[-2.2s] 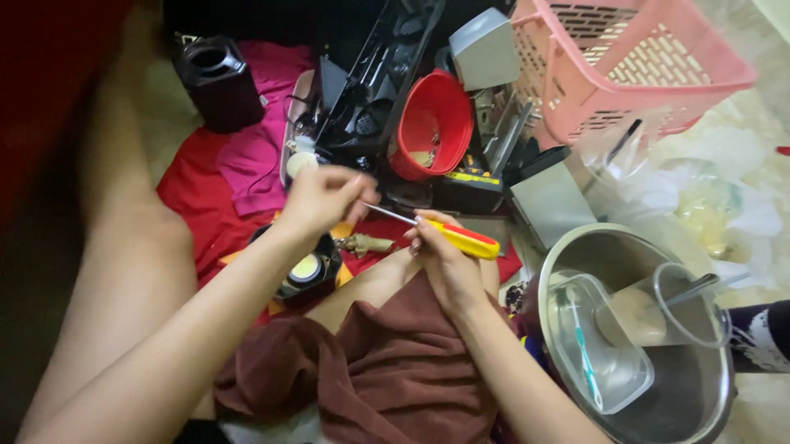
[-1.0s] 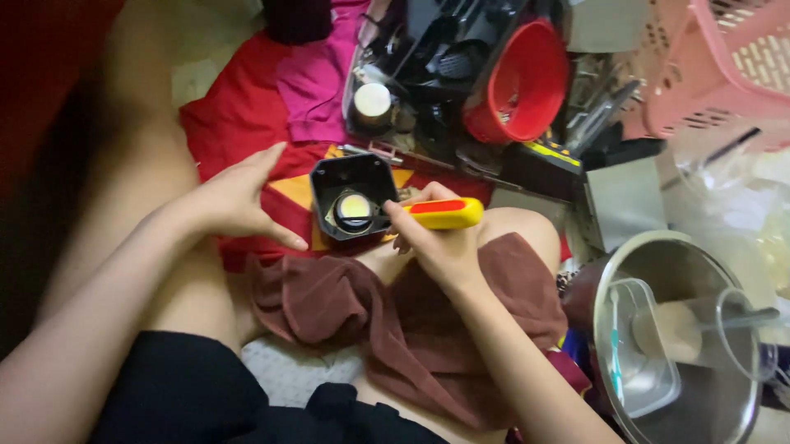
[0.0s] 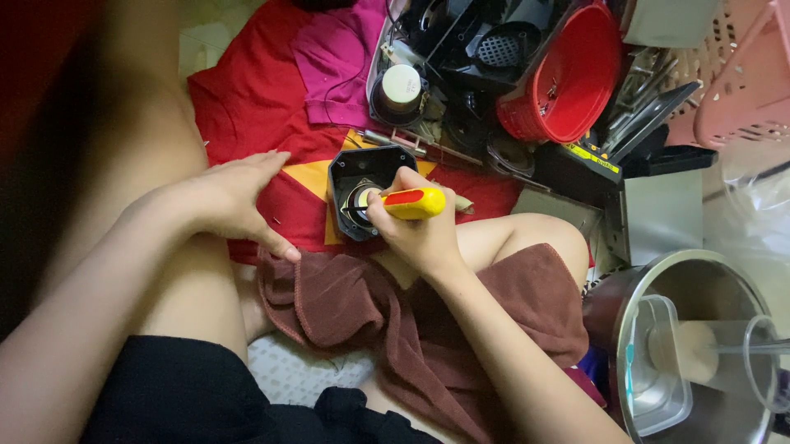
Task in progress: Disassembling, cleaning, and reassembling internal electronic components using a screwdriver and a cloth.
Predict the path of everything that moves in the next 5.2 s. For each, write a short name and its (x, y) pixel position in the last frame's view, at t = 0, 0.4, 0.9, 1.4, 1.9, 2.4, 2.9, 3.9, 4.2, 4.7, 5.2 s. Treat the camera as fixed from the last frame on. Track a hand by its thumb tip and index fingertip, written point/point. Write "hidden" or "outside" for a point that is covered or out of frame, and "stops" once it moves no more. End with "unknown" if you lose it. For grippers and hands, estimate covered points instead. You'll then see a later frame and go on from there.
yellow and red screwdriver: (406, 203) (375, 189) (359, 161) (359, 159) (343, 171) (349, 161) (359, 171) hidden hidden (344, 173) (344, 170)
left hand: (296, 263)/(282, 153) (305, 220)/(297, 140) (385, 201)/(389, 120) (379, 183)/(374, 157) (363, 187)/(364, 166) (368, 201)/(362, 182) (374, 204)/(374, 169) (363, 188)/(355, 165) (351, 188)/(345, 172) (361, 202)/(351, 175) (365, 192)/(349, 177)
right hand: (371, 200)/(385, 202) (346, 208)/(362, 193) (338, 193)/(353, 180) (389, 160)/(408, 169) (344, 118)/(378, 133) (344, 155)/(362, 140) (343, 185)/(346, 167) (338, 135)/(377, 141) (325, 161)/(346, 130) (337, 214)/(338, 169) (346, 172)/(378, 157)

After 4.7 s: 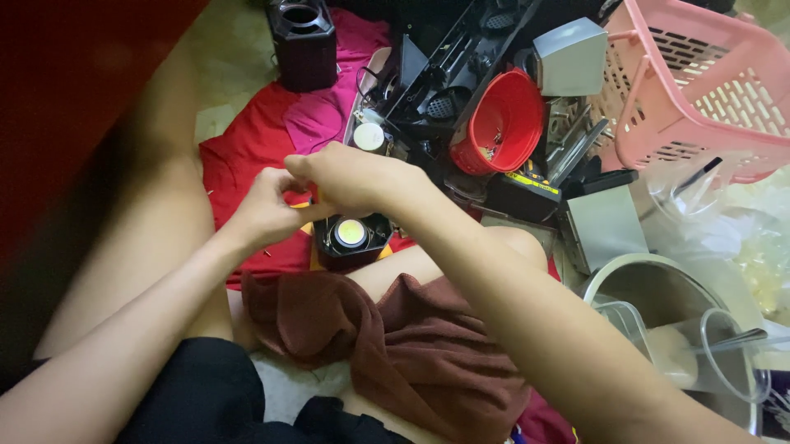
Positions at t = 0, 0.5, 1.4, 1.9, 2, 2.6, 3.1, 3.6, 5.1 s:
yellow and red screwdriver: (315, 191) (316, 190) (318, 171) (317, 175) (317, 176) (315, 181) (311, 165) (319, 182) hidden
left hand: (333, 216)/(324, 196) (337, 209)/(323, 197) (329, 206)/(317, 198) (336, 225)/(335, 202) (340, 224)/(335, 203) (334, 222)/(322, 205) (321, 208)/(315, 196) (339, 219)/(330, 218) (330, 214)/(322, 209)
right hand: (308, 219)/(309, 187) (315, 189)/(341, 177) (303, 170)/(339, 172) (310, 226)/(320, 189) (308, 224)/(323, 191) (305, 221)/(323, 174) (302, 168)/(330, 176) (320, 194)/(335, 187) (305, 216)/(322, 201)

